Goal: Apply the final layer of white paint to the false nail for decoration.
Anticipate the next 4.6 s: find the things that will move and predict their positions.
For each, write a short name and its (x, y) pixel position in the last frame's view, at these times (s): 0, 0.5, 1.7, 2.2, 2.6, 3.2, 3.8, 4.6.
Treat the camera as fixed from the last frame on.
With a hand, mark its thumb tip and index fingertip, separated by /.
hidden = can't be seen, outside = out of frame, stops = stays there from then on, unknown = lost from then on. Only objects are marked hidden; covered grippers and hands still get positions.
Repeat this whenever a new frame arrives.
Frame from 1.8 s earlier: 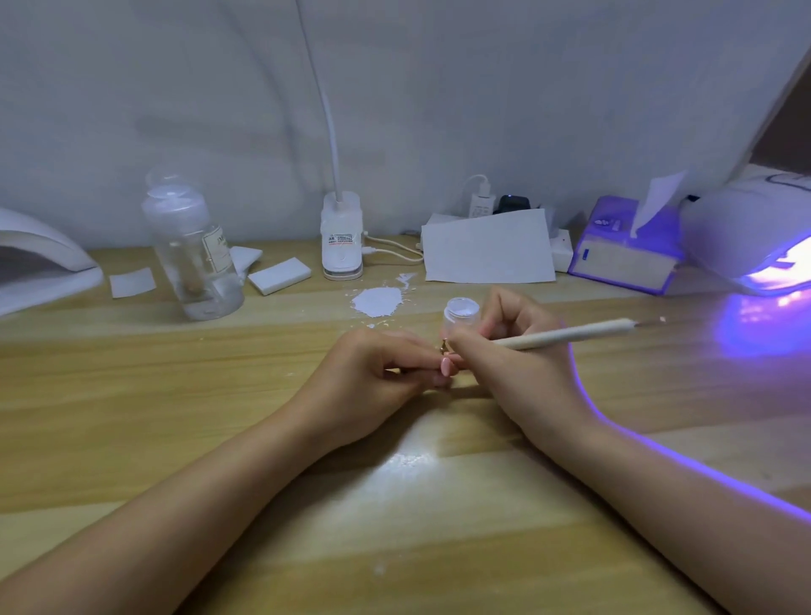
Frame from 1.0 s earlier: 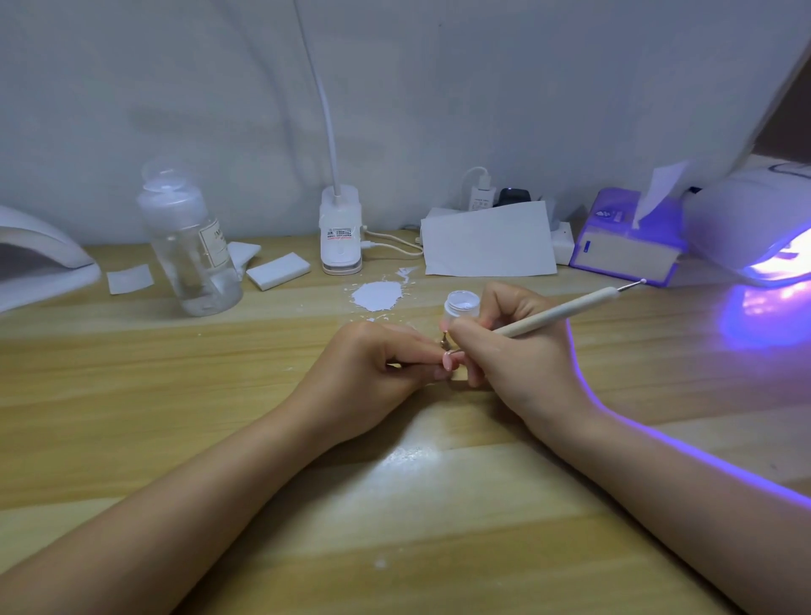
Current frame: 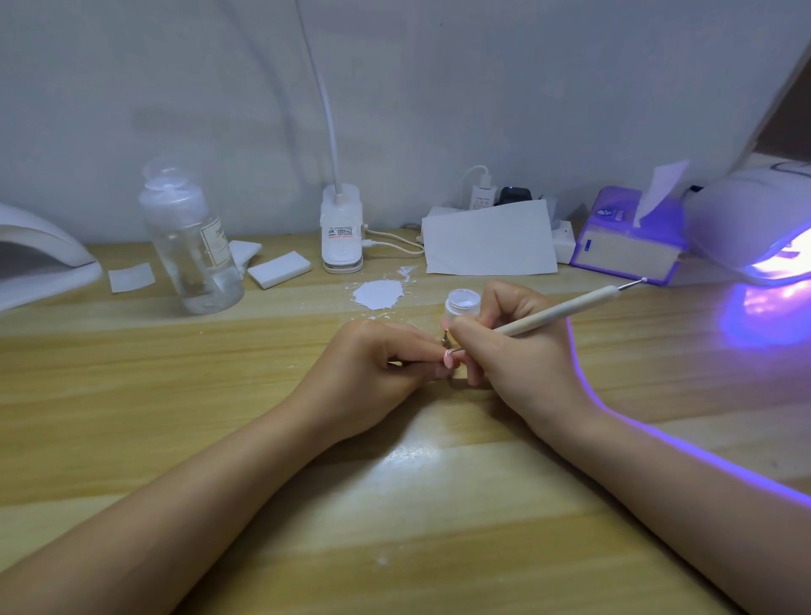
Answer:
white dotting tool: (553, 314) (552, 314) (553, 314) (552, 314) (584, 316) (508, 228) (512, 219) (558, 320)
right hand: (445, 319)/(489, 336) (446, 319)/(488, 337) (445, 321)/(491, 335) (445, 319)/(491, 338) (458, 276)/(508, 322) (453, 260)/(486, 271) (452, 242)/(483, 257) (454, 320)/(497, 344)

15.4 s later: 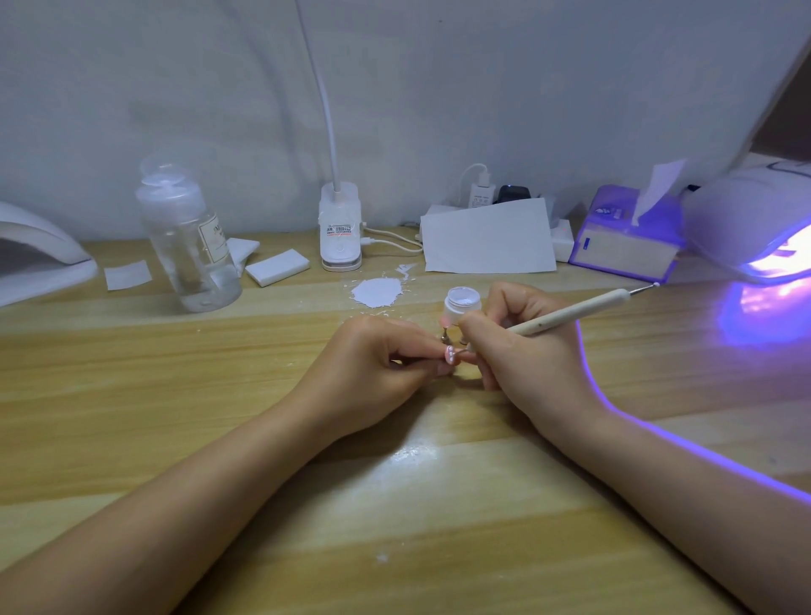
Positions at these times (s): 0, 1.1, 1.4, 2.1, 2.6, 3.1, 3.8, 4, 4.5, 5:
white dotting tool: (560, 317) (556, 317) (556, 316) (556, 317) (557, 316) (596, 317) (589, 317) (586, 318) (591, 318) (597, 318)
pink false nail on metal holder: (450, 355) (450, 356) (449, 356) (449, 356) (450, 356) (430, 309) (421, 327) (419, 326) (415, 322) (398, 319)
left hand: (448, 363)/(461, 355) (448, 363)/(458, 359) (448, 365)/(459, 359) (452, 362)/(462, 358) (452, 364)/(463, 360) (436, 326)/(445, 298) (431, 342)/(433, 340) (428, 339)/(433, 339) (421, 339)/(434, 326) (417, 349)/(432, 322)
right hand: (459, 321)/(498, 343) (457, 321)/(495, 343) (459, 323)/(495, 343) (456, 316)/(492, 338) (458, 318)/(493, 337) (490, 283)/(530, 317) (485, 284)/(520, 319) (483, 286)/(510, 318) (488, 285)/(519, 319) (496, 280)/(535, 319)

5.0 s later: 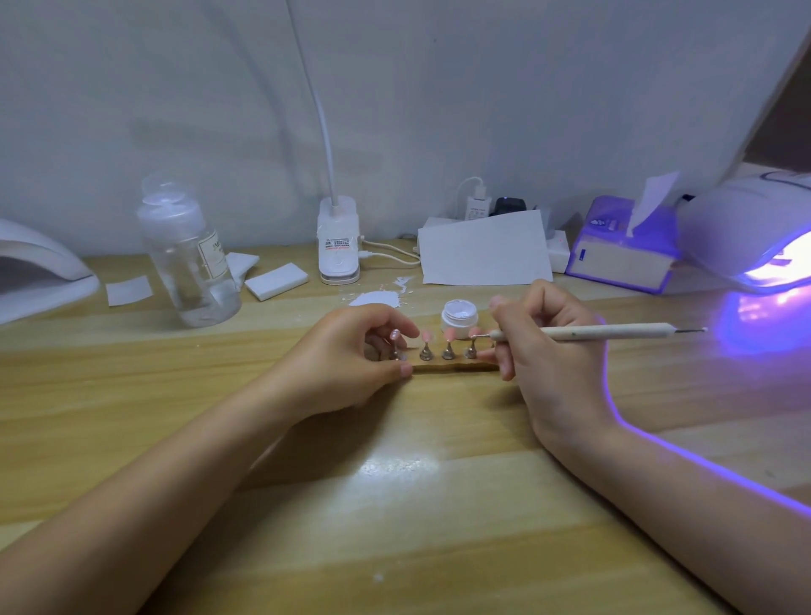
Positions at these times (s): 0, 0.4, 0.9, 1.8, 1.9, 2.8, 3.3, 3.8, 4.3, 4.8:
white dotting tool: (590, 332) (606, 334) (601, 333) (605, 327) (603, 318) (482, 245) (494, 251) (586, 334) (579, 333) (572, 332)
pink false nail on metal holder: (426, 335) (427, 333) (429, 350) (462, 369) (460, 370) (464, 365) (465, 365) (465, 367) (471, 374) (471, 379)
wooden nail display stand: (447, 363) (480, 357) (480, 357) (480, 357) (480, 357) (480, 357) (480, 357) (480, 357) hidden hidden
left hand: (414, 363)/(428, 336) (438, 348)/(434, 343) (424, 343)/(436, 350) (469, 375)/(482, 374) stops
right hand: (491, 295)/(529, 333) (517, 271)/(535, 321) (540, 258)/(518, 303) (519, 263)/(529, 310) (513, 259)/(534, 305) (449, 281)/(469, 287) (453, 280)/(474, 287) (480, 285)/(500, 326) (468, 327)/(518, 354) (468, 333)/(515, 355)

